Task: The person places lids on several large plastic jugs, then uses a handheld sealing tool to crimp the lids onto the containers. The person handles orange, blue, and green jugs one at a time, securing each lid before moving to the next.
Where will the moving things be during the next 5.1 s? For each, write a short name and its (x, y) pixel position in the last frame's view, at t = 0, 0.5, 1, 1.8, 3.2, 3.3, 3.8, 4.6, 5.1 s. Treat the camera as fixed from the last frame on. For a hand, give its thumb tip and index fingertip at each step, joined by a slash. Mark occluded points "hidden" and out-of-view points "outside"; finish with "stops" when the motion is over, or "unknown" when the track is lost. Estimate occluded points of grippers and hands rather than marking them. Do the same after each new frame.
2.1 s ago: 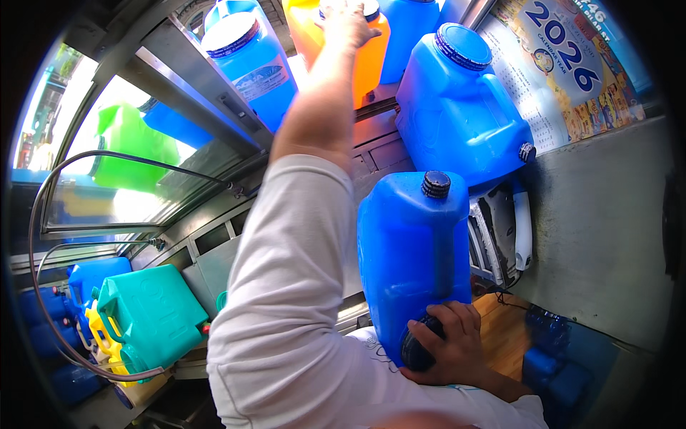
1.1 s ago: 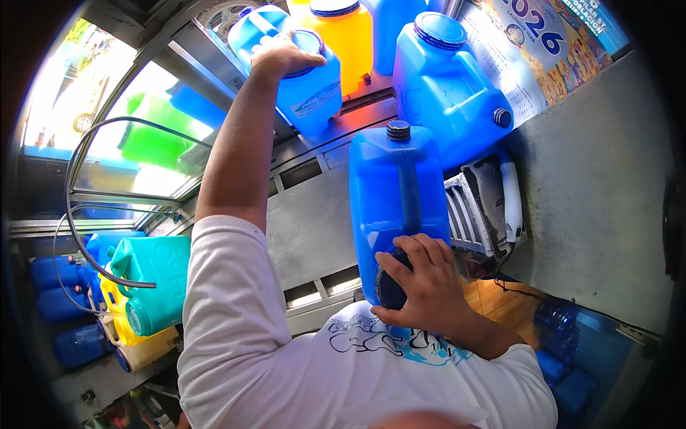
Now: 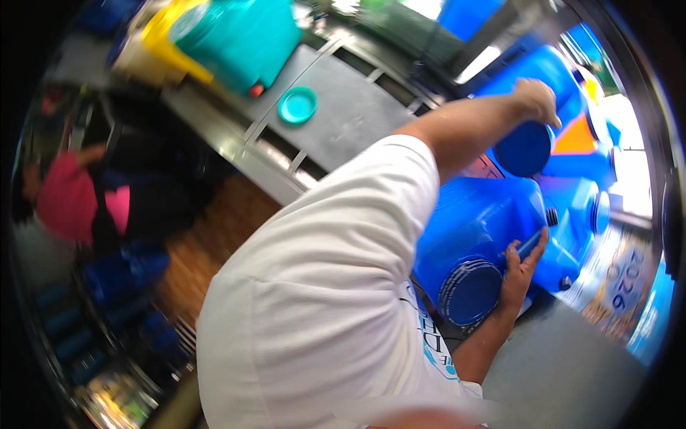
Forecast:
blue jug with label: (525, 113) (417, 179) (206, 252) (232, 193) (214, 183) stops
blue jug with dark lid: (477, 241) (471, 247) (461, 236) (463, 219) stops
teal round lid: (297, 105) (297, 105) (297, 105) (297, 105) (254, 126) (272, 113) (320, 107) (282, 50) (260, 42)
translucent inner lid liner: hidden hidden hidden hidden hidden hidden hidden (170, 46) (175, 30)
left hand: (555, 128)/(542, 103) (430, 187)/(422, 157) (190, 266)/(188, 259) (225, 193)/(221, 199) (207, 112)/(267, 97) (214, 106)/(276, 95) (302, 126)/(306, 76) (183, 60)/(180, 23) (168, 33)/(184, 16)
right hand: (511, 248)/(544, 227) (519, 235)/(547, 216) (516, 239)/(542, 217) (337, 26)/(344, 14) (240, 159)/(243, 101) (256, 125)/(269, 81) (330, 93)/(313, 80) (249, 68)/(294, 18) (241, 32)/(272, 20)

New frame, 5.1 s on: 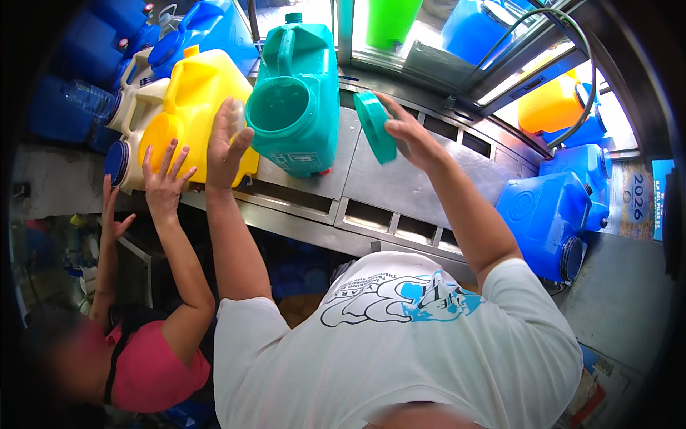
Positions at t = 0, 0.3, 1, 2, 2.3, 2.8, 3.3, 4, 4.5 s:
teal green jug: (295, 99) (295, 99) (313, 99) (312, 98) (310, 101) (312, 104) (310, 98) (332, 115) (423, 150)
teal round lid: (375, 127) (369, 81) (365, 61) (407, 136) (366, 93) (303, 107) (317, 107) (356, 137) (437, 189)
translucent inner lid liner: (234, 120) (245, 143) (275, 145) (322, 99) (324, 102) hidden hidden hidden hidden
left hand: (238, 126)/(229, 99) (234, 129)/(245, 117) (280, 145)/(273, 131) (350, 124)/(320, 73) (346, 132)/(314, 70) (327, 144)/(271, 93) (285, 142)/(262, 109) (303, 159)/(318, 147) (382, 162)/(396, 161)
right hand: (390, 125)/(371, 98) (394, 61)/(359, 61) (382, 39)/(355, 47) (422, 124)/(402, 110) (362, 104)/(352, 61) (294, 133)/(294, 82) (304, 15)/(305, 10) (291, 36)/(295, 35) (465, 69)/(462, 69)

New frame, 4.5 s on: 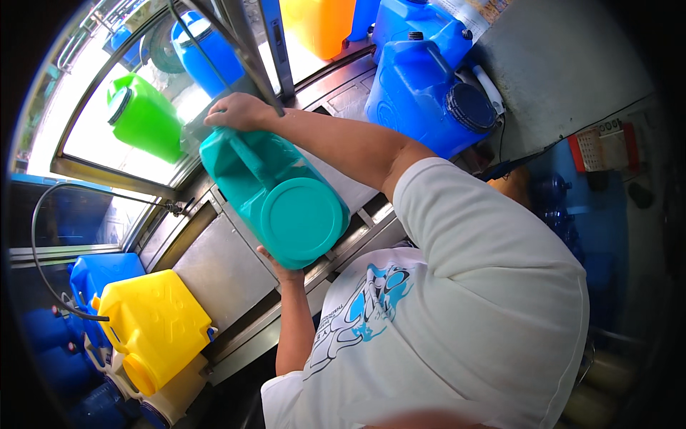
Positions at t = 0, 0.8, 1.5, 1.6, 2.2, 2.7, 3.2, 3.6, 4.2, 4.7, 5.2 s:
blue jug with dark lid: (427, 99) (431, 97) (430, 108) (425, 107) (388, 53) (384, 69) (394, 60) (411, 38) (399, 44) (399, 44) (405, 50)
teal green jug: (273, 193) (278, 179) (305, 169) (302, 168) (296, 168) (299, 166) (308, 156) stops
teal round lid: (301, 220) (280, 226) (303, 210) (302, 211) (302, 223) (311, 204) stops
left hand: (255, 248)/(269, 224) (263, 238)/(275, 226) (262, 280)/(256, 231) (262, 281)/(257, 234) (265, 292)/(260, 247) (273, 276)/(256, 234) (433, 142)/(409, 119) (425, 35)/(391, 30) (423, 67)/(389, 29) (424, 68)/(394, 30) (404, 74)/(403, 37)
right hand: (207, 124)/(212, 119) (403, 40)/(393, 38) (412, 66)/(408, 47) (408, 65)/(404, 45) (385, 54)/(367, 24) (387, 59)/(387, 26) (390, 40)/(380, 32) (405, 40)/(392, 35) (400, 34)/(385, 34) (398, 31)/(382, 28) (400, 33)/(386, 27)

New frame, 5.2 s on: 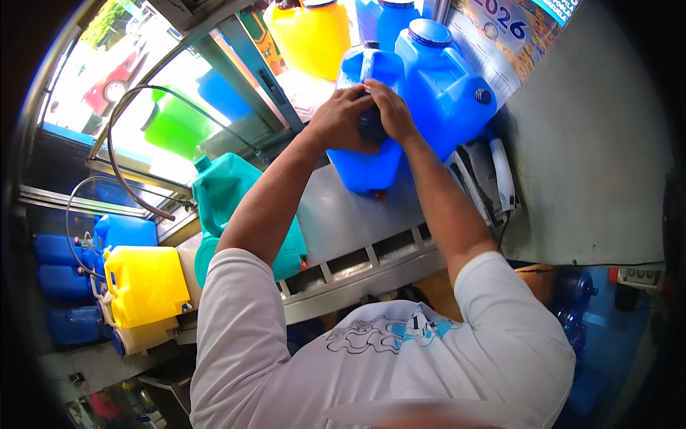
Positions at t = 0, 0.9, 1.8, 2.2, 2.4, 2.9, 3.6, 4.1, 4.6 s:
blue jug with dark lid: (368, 120) (375, 144) (389, 141) (384, 141) (388, 142) (400, 147) (396, 138) (398, 130) (394, 122)
left hand: (370, 147)/(380, 98) (403, 178)/(406, 117) (379, 177)/(405, 130) (436, 163)/(417, 113) (435, 164)/(415, 113) (405, 173)/(380, 106) (432, 170)/(413, 108) (410, 175)/(433, 120) (402, 175)/(437, 135)
right hand: (376, 93)/(368, 83) (404, 114)/(398, 104) (399, 131)/(396, 113) (412, 102)/(394, 97) (421, 103)/(401, 99) (398, 81)/(398, 64) (439, 125)/(424, 117) (438, 135)/(433, 122) (442, 143)/(437, 130)

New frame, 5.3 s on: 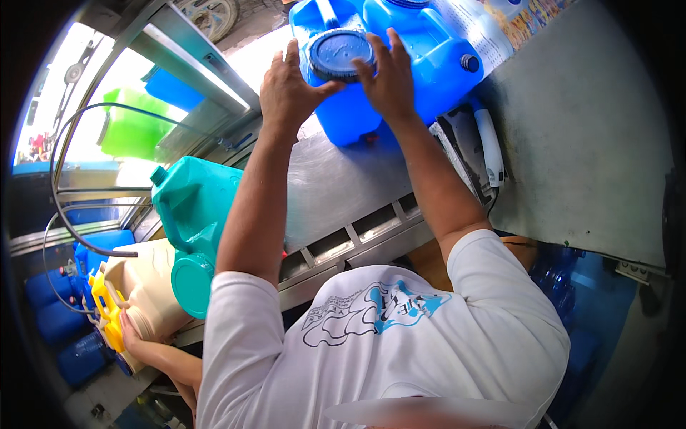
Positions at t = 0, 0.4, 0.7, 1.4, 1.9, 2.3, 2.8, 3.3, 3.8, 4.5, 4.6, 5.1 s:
blue jug with dark lid: (343, 70) (326, 38) (307, 22) (318, 25) stops
teal green jug: (198, 225) (198, 225) (204, 236) (209, 233) (225, 214) (286, 173) (363, 134) (358, 144) (364, 153) (343, 147) stops
teal round lid: (193, 285) (193, 285) (201, 283) (214, 260) (240, 248) (304, 210) (384, 165) (366, 140) (370, 158) (385, 180) stops
left hand: (342, 92)/(298, 44) (219, 290)/(161, 285) (237, 297)/(187, 292) (238, 291)/(200, 275) (277, 266)/(250, 262) (330, 242)/(302, 232) (391, 210)/(340, 201) (368, 213)/(325, 187) (397, 195)/(336, 152) (388, 217)/(325, 204) (396, 237)/(351, 224) (448, 244)/(438, 224)
right hand: (346, 73)/(364, 42) (317, 38)/(329, 2) (288, 21)/outside (185, 265)/(168, 226) (172, 150)/(183, 144) (247, 89)/(254, 91) (344, 47)/(339, 48) (441, 279)/(445, 276) (476, 201)/(476, 198) (462, 190)/(460, 187) (465, 192)/(463, 188) (469, 198)/(473, 191)

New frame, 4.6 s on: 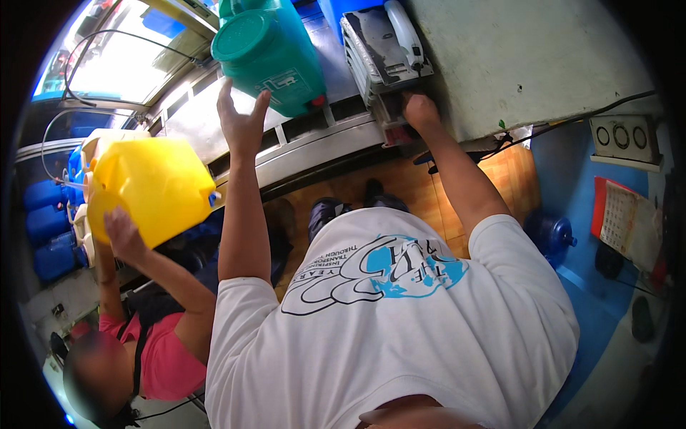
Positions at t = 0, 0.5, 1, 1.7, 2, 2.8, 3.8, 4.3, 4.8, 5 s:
small pink plastic seal: hidden hidden (385, 86) outside outside outside hidden hidden hidden hidden
left hand: (268, 94)/(229, 82) (337, 116)/(323, 92) (376, 82)/(374, 77) outside outside outside outside (205, 25)/(195, 14) (295, 119)/(287, 95) (347, 141)/(343, 116)
right hand: (404, 101)/(405, 99) (397, 98)/(406, 94) (376, 97)/(380, 63) (409, 48)/(422, 29) (413, 64)/(431, 44) (417, 64)/(433, 63) (407, 128)/(406, 125) (419, 136)/(420, 134) (412, 117)/(410, 116) (361, 118)/(358, 110)

